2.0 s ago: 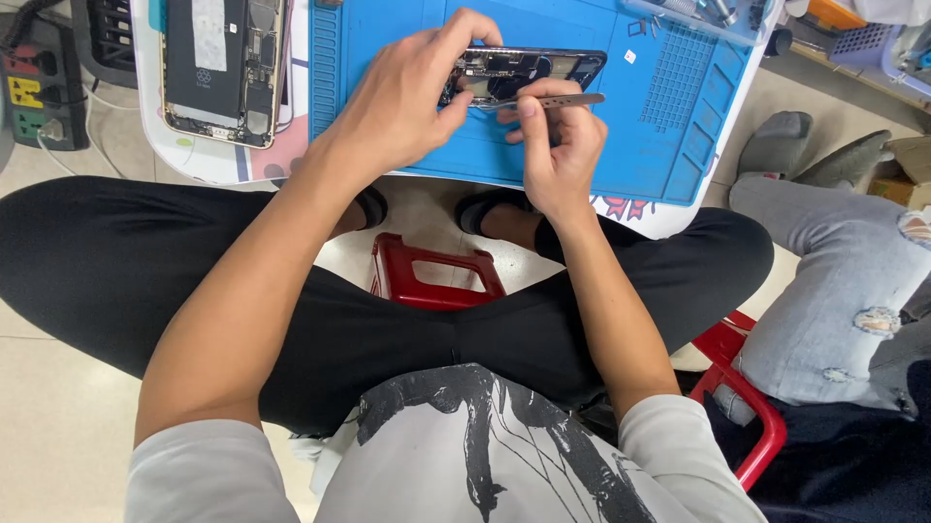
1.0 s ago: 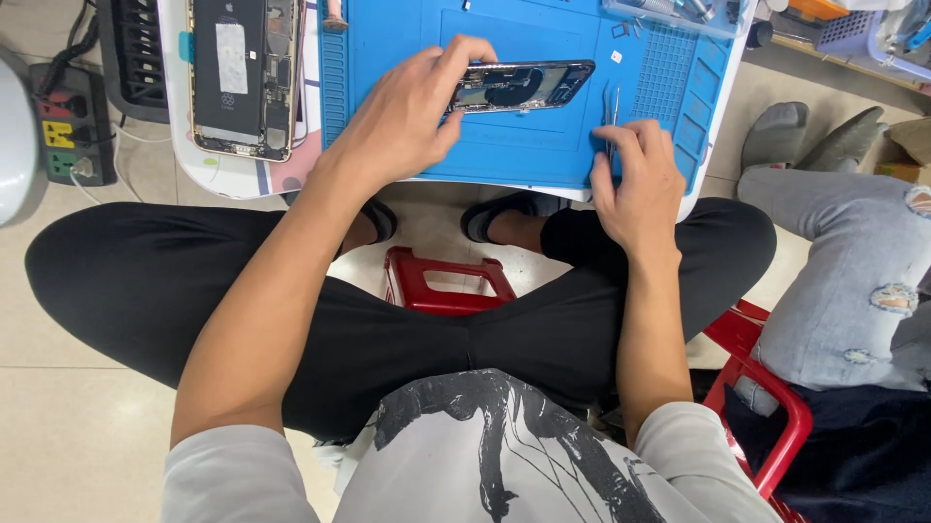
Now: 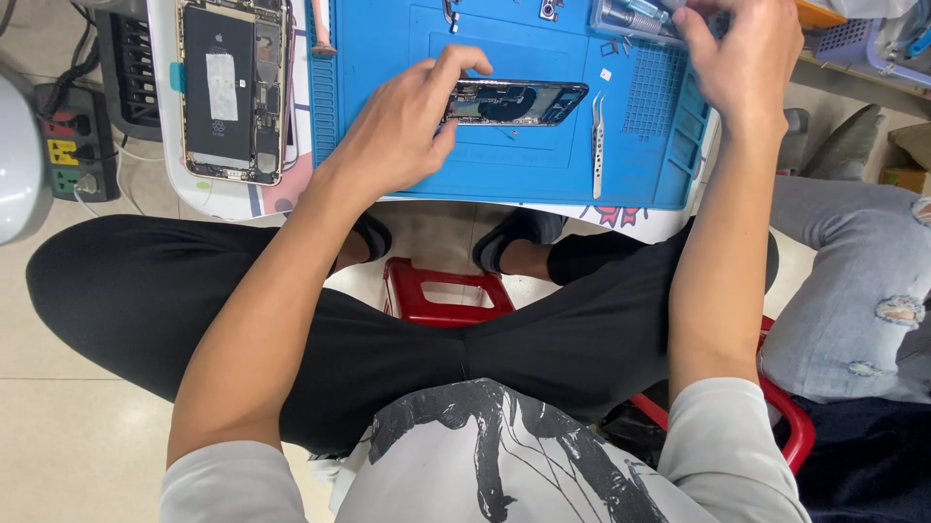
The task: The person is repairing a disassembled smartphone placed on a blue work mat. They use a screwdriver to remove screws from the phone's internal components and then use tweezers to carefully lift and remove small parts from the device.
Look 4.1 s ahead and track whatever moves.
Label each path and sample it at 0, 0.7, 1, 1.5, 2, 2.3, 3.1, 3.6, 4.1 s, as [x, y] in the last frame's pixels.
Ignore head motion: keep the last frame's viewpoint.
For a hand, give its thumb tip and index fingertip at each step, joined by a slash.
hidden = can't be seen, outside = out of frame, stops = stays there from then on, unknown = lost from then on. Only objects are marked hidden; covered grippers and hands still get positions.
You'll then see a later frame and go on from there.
opened black smartphone chassis: [509, 103] [505, 100] [497, 99] [491, 100] [491, 99] [490, 98] [468, 100] stops
silver precision screwdriver: [669, 17] [561, 80] [507, 97] [498, 98] [498, 98] [497, 96] [482, 86] [470, 82] hidden
right hand: [684, 10]/[696, 11] [596, 49]/[587, 57] [515, 80]/[521, 90] [507, 82]/[512, 91] [506, 84]/[510, 91] [504, 82]/[509, 91] [478, 76]/[479, 84] [472, 72]/[493, 82] [467, 102]/[499, 101]

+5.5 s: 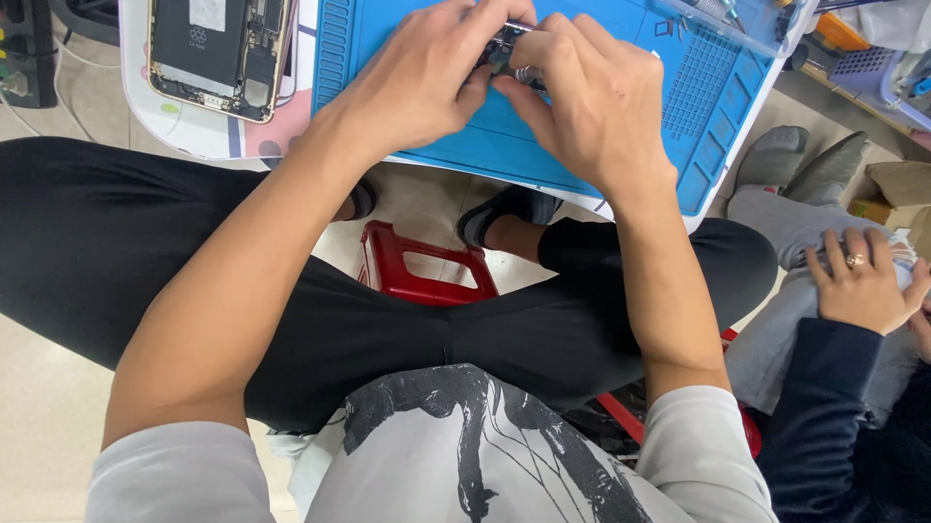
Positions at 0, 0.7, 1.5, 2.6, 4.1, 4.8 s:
silver precision screwdriver: [525, 71] [558, 54] [545, 63] hidden hidden hidden
left hand: [476, 70]/[525, 23] [481, 68]/[522, 25] [476, 72]/[522, 29] [480, 76]/[519, 25] [482, 76]/outside [481, 78]/[516, 16]
right hand: [495, 62]/[532, 56] [539, 45]/[567, 45] [522, 51]/[553, 51] [549, 29]/[542, 33] [519, 23]/[523, 32] [536, 16]/[514, 26]

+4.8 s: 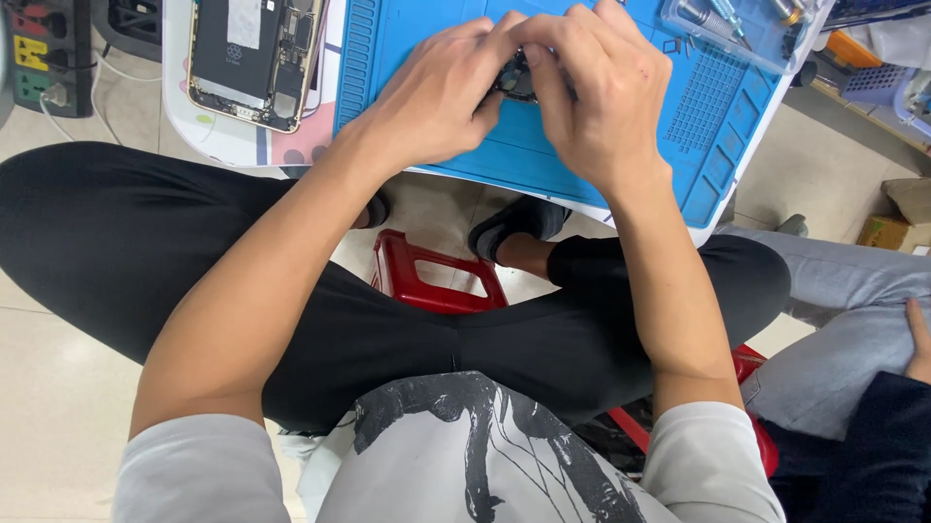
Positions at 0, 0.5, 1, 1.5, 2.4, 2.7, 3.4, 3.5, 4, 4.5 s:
opened black smartphone chassis: [518, 77] [518, 74] [519, 75] [511, 78] [567, 81] [565, 81] [571, 80] stops
silver precision screwdriver: hidden hidden hidden hidden [785, 14] [805, 38] hidden hidden hidden hidden
left hand: [494, 91]/[528, 33] [494, 92]/[527, 37] [493, 90]/[525, 38] [494, 93]/[521, 41] [523, 93]/[533, 40] [524, 95]/[530, 43] [524, 95]/[534, 40] [526, 94]/[534, 38] [525, 93]/[535, 35] [518, 90]/[537, 33]
right hand: [546, 33]/[526, 43] [539, 44]/[531, 40] [549, 34]/[525, 41] [537, 39]/[524, 45] [816, 25]/[803, 14] [800, 16]/[786, 34] [721, 71]/[718, 61] [656, 99]/[651, 93] [569, 109]/[568, 107] [581, 103]/[582, 106]

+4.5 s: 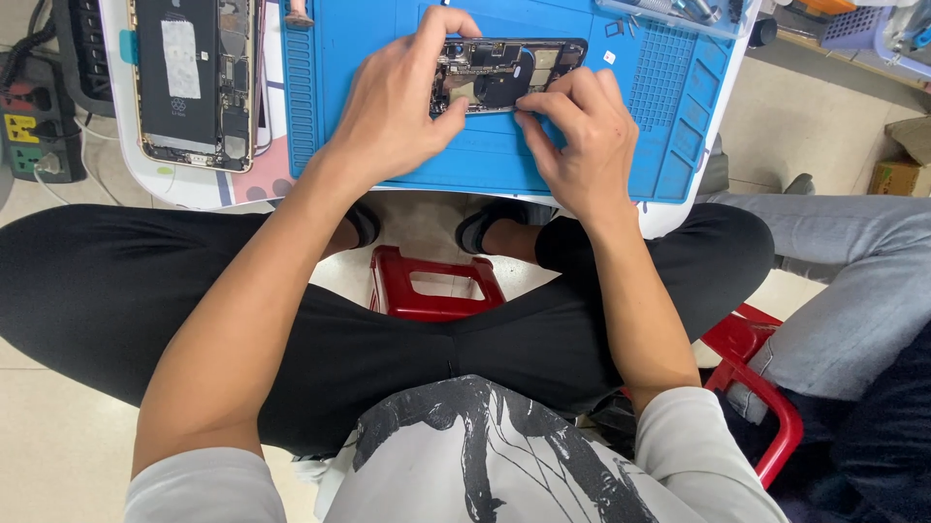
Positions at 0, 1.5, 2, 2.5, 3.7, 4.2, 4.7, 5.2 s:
left hand: [461, 99]/[465, 42] [497, 92]/[469, 41] [499, 99]/[471, 43] [504, 98]/[473, 45] [471, 103]/[471, 40] [491, 93]/[472, 38] stops
right hand: [525, 101]/[526, 105] [527, 109]/[524, 109] [529, 112]/[521, 111] [542, 114]/[542, 108] [526, 106]/[526, 110] [527, 104]/[522, 108] [562, 95]/[554, 95] [641, 29]/[638, 38]

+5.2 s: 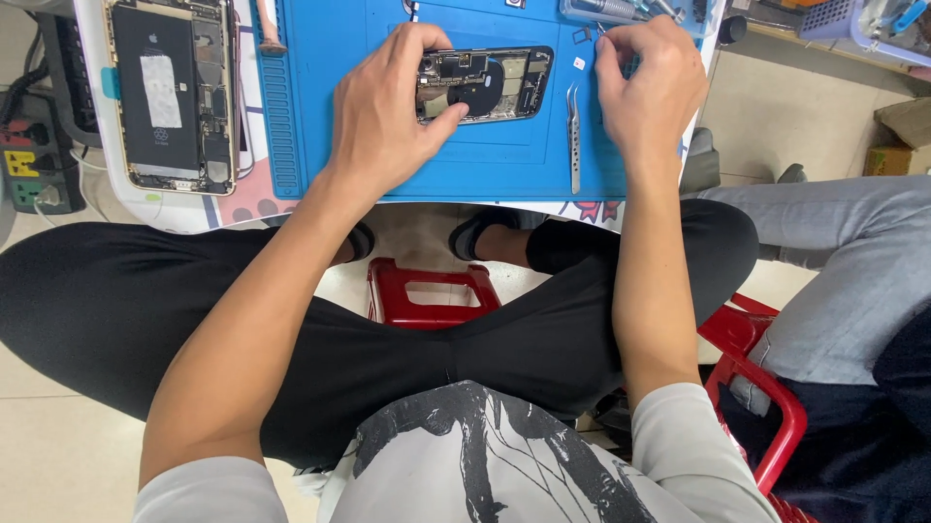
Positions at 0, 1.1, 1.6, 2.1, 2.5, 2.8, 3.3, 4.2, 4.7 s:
left hand: [463, 104]/[438, 53] [450, 123]/[451, 49] [454, 128]/[464, 72] [449, 125]/[465, 73] [453, 116]/[460, 59] stops
right hand: [606, 35]/[605, 44] [505, 96]/[488, 110] [500, 105]/[502, 112] [495, 105]/[491, 120] [495, 97]/[485, 116] [492, 102]/[482, 116] [486, 111]/[484, 122] [487, 117]/[479, 121] [488, 126]/[479, 120]

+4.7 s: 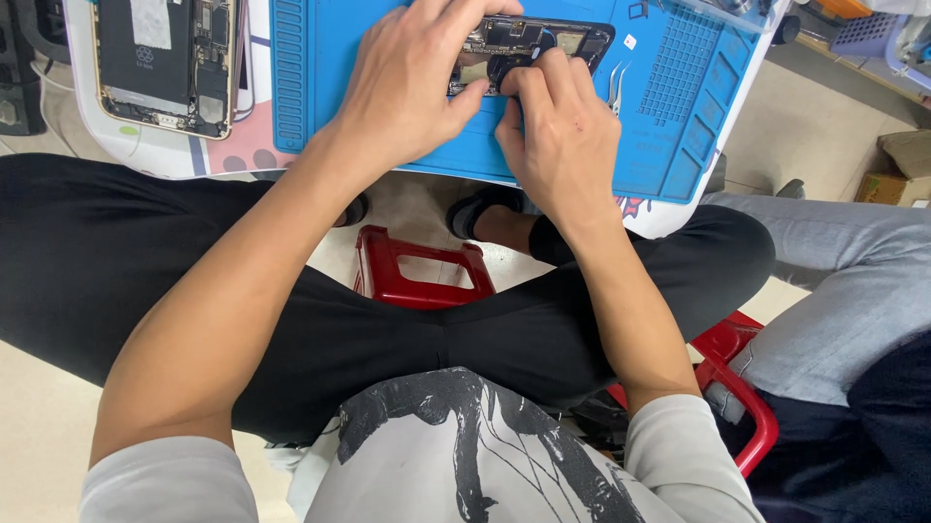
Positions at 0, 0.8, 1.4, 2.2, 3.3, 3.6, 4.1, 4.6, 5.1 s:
opened black smartphone chassis: [528, 52] [533, 59] [539, 68] [538, 75] [534, 68] [536, 68] [537, 66] [542, 66] [544, 70]
curved metal tweezers: [615, 93] [615, 93] [615, 93] [615, 93] [603, 271] [451, 291] [456, 282] [460, 273] [465, 263]
left hand: [485, 80]/[507, 11] [496, 74]/[493, 34] [499, 81]/[502, 46] [495, 85]/[508, 53] [500, 90]/[526, 33] [490, 95]/[525, 39] [494, 95]/[526, 43] [496, 92]/[530, 42] [511, 92]/[535, 35]
right hand: [524, 99]/[518, 90] [528, 113]/[515, 98] [541, 115]/[528, 104] [628, 116]/[634, 118] [590, 256]/[593, 248] [439, 305]/[444, 301] [417, 331]/[425, 317] [417, 317]/[433, 310] [445, 275]/[445, 276]

